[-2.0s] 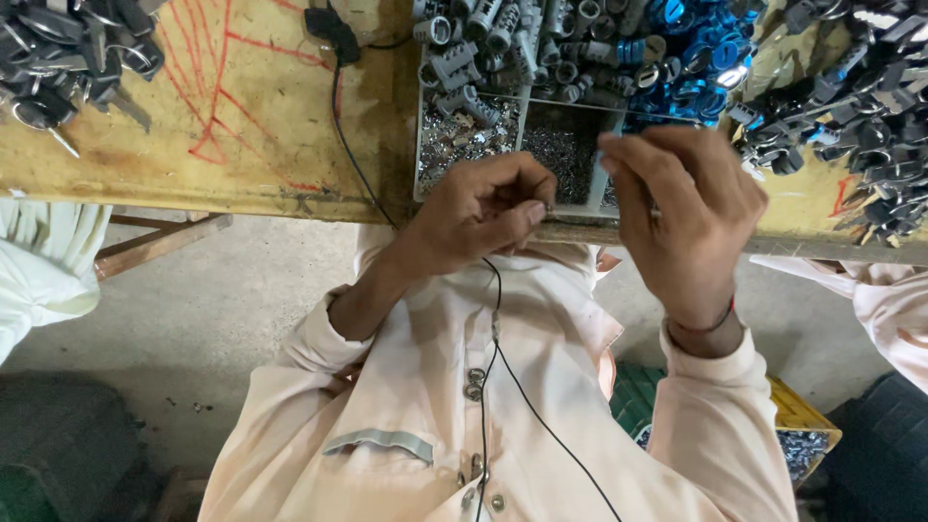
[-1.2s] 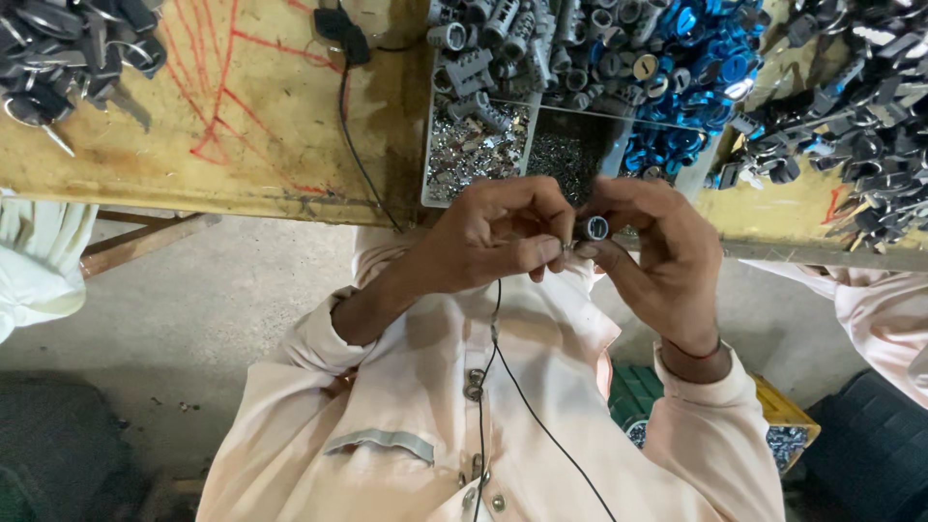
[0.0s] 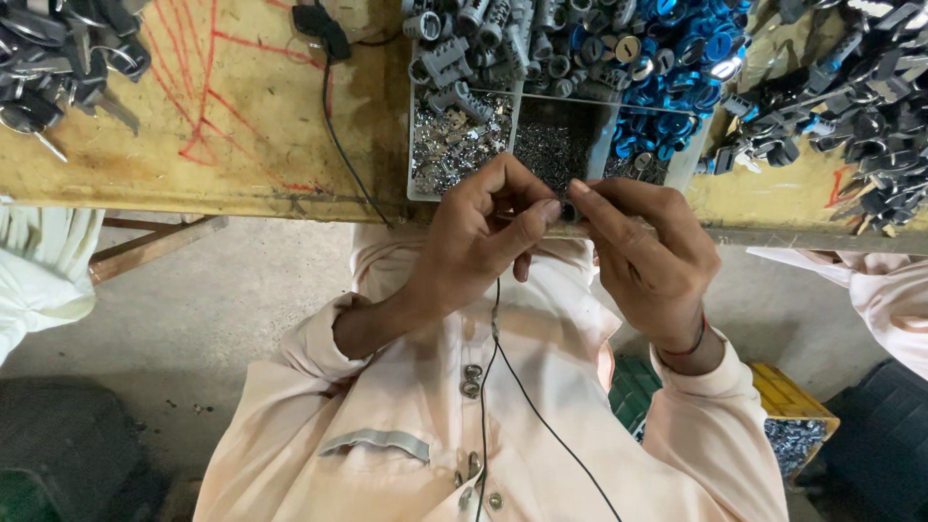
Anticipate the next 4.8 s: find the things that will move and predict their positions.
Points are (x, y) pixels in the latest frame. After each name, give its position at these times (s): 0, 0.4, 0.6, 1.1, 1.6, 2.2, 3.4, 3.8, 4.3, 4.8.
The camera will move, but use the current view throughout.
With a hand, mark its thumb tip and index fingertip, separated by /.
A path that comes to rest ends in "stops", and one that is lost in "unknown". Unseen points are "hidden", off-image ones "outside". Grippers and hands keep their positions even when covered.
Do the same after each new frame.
grey lock cylinder: (568, 212) (566, 216) (544, 210) (560, 210) (576, 211) hidden (572, 213) hidden hidden hidden
blue lock cap: hidden hidden hidden (619, 167) (594, 211) hidden (586, 218) (660, 273) hidden hidden
bunch of black keys with lock cylinders: (768, 128) (768, 128) (768, 128) (768, 128) (768, 128) (768, 128) (814, 193) (742, 249) (745, 233) (805, 224)
left hand: (550, 211)/(541, 210) (563, 241)/(564, 201) (537, 227)/(539, 205) (542, 222)/(554, 205) (557, 241)/(562, 231) (585, 258)/(609, 230) (575, 223)/(598, 200) (642, 284)/(672, 254) (608, 279)/(637, 252) (629, 267)/(655, 197)
right hand: (591, 213)/(580, 191) (571, 230)/(580, 192) (610, 149)/(615, 124) (632, 161)/(629, 141) (605, 214)/(599, 201) (598, 253)/(610, 216) (841, 222)/(849, 225) (701, 298)/(722, 270) (657, 278)/(676, 236) (828, 190)/(878, 132)

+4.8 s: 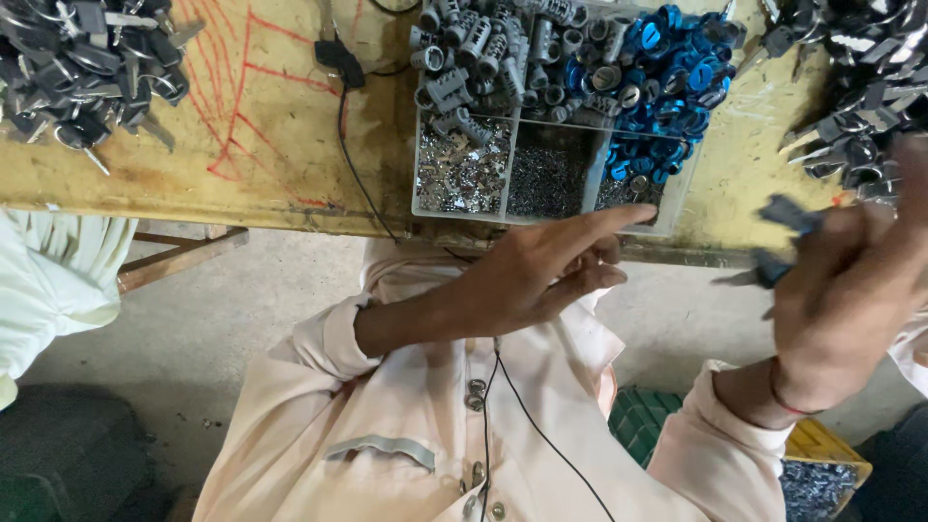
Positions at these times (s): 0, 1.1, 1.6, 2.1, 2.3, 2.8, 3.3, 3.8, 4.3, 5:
bunch of black keys with lock cylinders: (790, 246) (754, 170) stops
tiny metal lock shutter: hidden hidden hidden (533, 187) (513, 176) (516, 180) (517, 187) (514, 192) (510, 189) (550, 220)
left hand: (618, 285)/(641, 217) (478, 194)/(465, 190) (495, 210)/(490, 197) (522, 196)/(523, 182) (503, 185)/(500, 170) (507, 189)/(507, 174) (506, 195)/(508, 181) (497, 199)/(500, 182) (495, 195)/(500, 180) (535, 222)/(544, 206)
right hand: (809, 213)/(851, 159) (542, 198)/(555, 186) (555, 192)/(562, 179) (584, 185)/(588, 174) (550, 198)/(553, 180) (537, 199)/(542, 186) (549, 186)/(551, 172) (524, 248)/(501, 237) (522, 238)/(490, 233) (558, 228)/(563, 215)

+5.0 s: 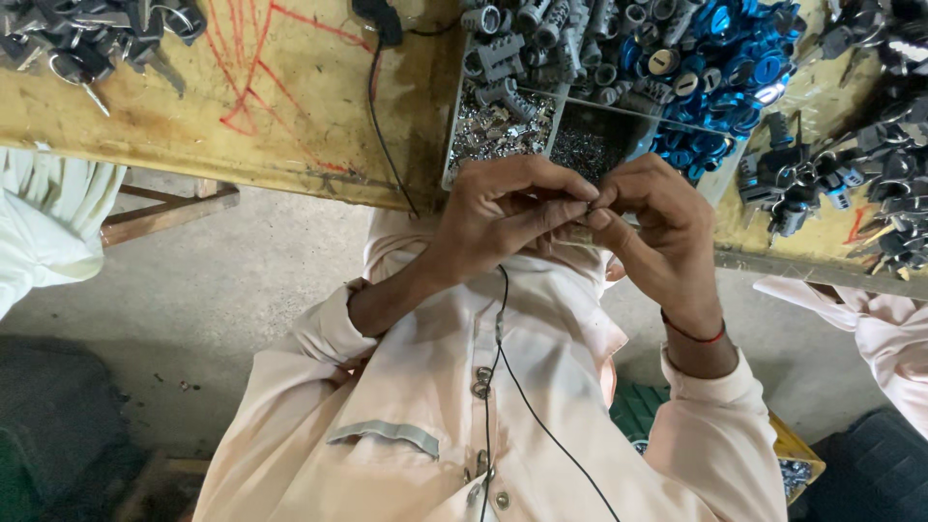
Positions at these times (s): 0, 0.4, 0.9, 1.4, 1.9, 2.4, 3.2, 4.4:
tiny metal lock shutter: (590, 207) (589, 229) (592, 222) (585, 213) (592, 215) (612, 226) (584, 265) (579, 221)
left hand: (574, 208)/(586, 193) (574, 232)/(590, 210) (580, 225)/(585, 212) (575, 216)/(578, 207) (582, 220)/(584, 206) (601, 233)/(602, 223) (585, 269)/(589, 266) (570, 221)/(574, 220)
right hand: (592, 217)/(600, 204) (588, 232)/(594, 218) (624, 221)/(634, 202) (670, 198)/(684, 198) (676, 201)/(690, 201) (652, 234)/(662, 232) (589, 270)/(601, 262) (670, 185)/(658, 179)

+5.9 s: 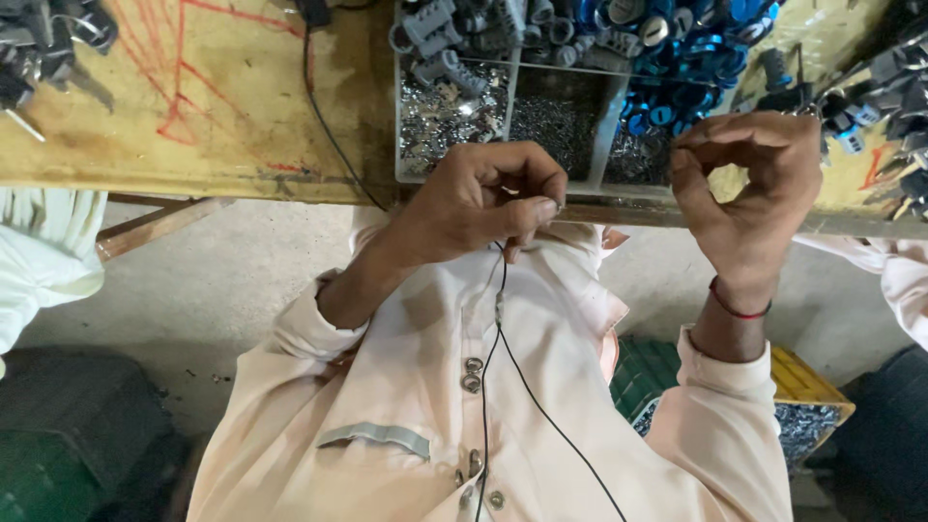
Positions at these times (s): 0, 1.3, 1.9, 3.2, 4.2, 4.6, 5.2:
grey lock cylinder: hidden hidden hidden (561, 201) (569, 198) (576, 203) (587, 211)
blue lock cap: hidden hidden hidden hidden hidden (665, 151) (602, 205)
tiny metal lock shutter: (558, 206) (530, 203) (523, 266) hidden hidden hidden hidden
left hand: (547, 210)/(550, 207) (522, 202)/(526, 201) (516, 265)/(520, 254) (537, 210)/(530, 208) (567, 216)/(568, 192) (563, 231)/(574, 210) (559, 241)/(562, 236)
right hand: (677, 150)/(729, 135) (675, 153)/(680, 136) (646, 155)/(649, 143) (581, 195)/(564, 182) (651, 156)/(667, 159) (673, 159)/(674, 130) (618, 225)/(608, 206)

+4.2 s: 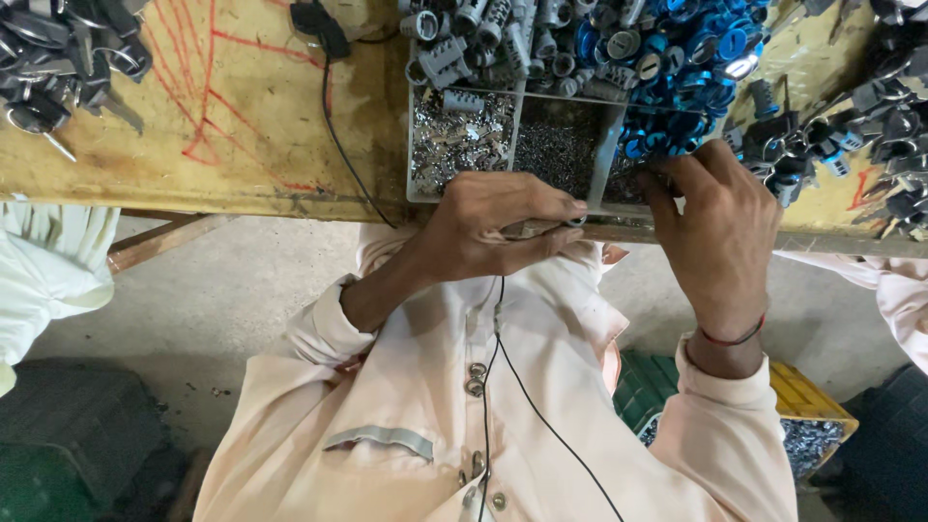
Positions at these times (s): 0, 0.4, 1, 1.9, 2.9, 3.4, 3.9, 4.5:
bunch of black keys with lock cylinders: (787, 141) (787, 141) (787, 141) (787, 141) (787, 141) (787, 141) (765, 162) (869, 245)
grey lock cylinder: (571, 220) (578, 225) (589, 232) (583, 236) (564, 220) (564, 222) (572, 219) hidden
blue lock cap: hidden (662, 175) (603, 226) (597, 236) (580, 222) (579, 225) (588, 222) (637, 262)
left hand: (570, 237)/(570, 215) (566, 251)/(576, 231) (562, 261)/(565, 256) (564, 251)/(559, 252) (568, 224)/(589, 200) (566, 227)/(587, 205) (576, 226)/(593, 204) (628, 278)/(651, 246)
right hand: (648, 180)/(664, 183) (669, 183)/(670, 156) (618, 245)/(609, 227) (612, 236)/(608, 221) (744, 185)/(802, 139) (841, 180)/(832, 163) (781, 148)/(786, 134) (896, 255)/(893, 243)

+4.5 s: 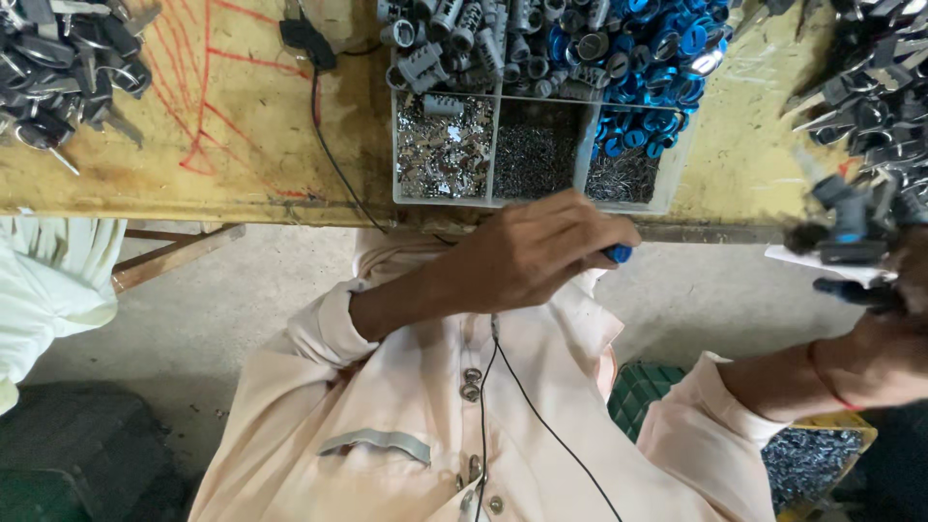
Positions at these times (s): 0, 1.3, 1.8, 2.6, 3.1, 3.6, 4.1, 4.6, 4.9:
bunch of black keys with lock cylinders: (853, 232) (721, 268) (742, 151) stops
tiny metal lock shutter: hidden hidden hidden hidden (543, 178) (557, 188) (547, 207) (525, 202) (526, 194)
left hand: (612, 269)/(631, 235) (646, 294)/(683, 226) (468, 179)/(459, 165) (455, 175)/(441, 160) (527, 190)/(531, 170) (541, 204)/(550, 175) (537, 212)/(542, 206) (518, 202)/(521, 195) (518, 195)/(520, 188)
right hand: (883, 244)/(880, 232) (781, 263)/(803, 225) (663, 158)/(654, 145) (557, 160)/(560, 152) (575, 177)/(572, 171) (573, 184)/(582, 179) (594, 209)/(594, 192) (617, 182)/(628, 174) (635, 170)/(642, 164)

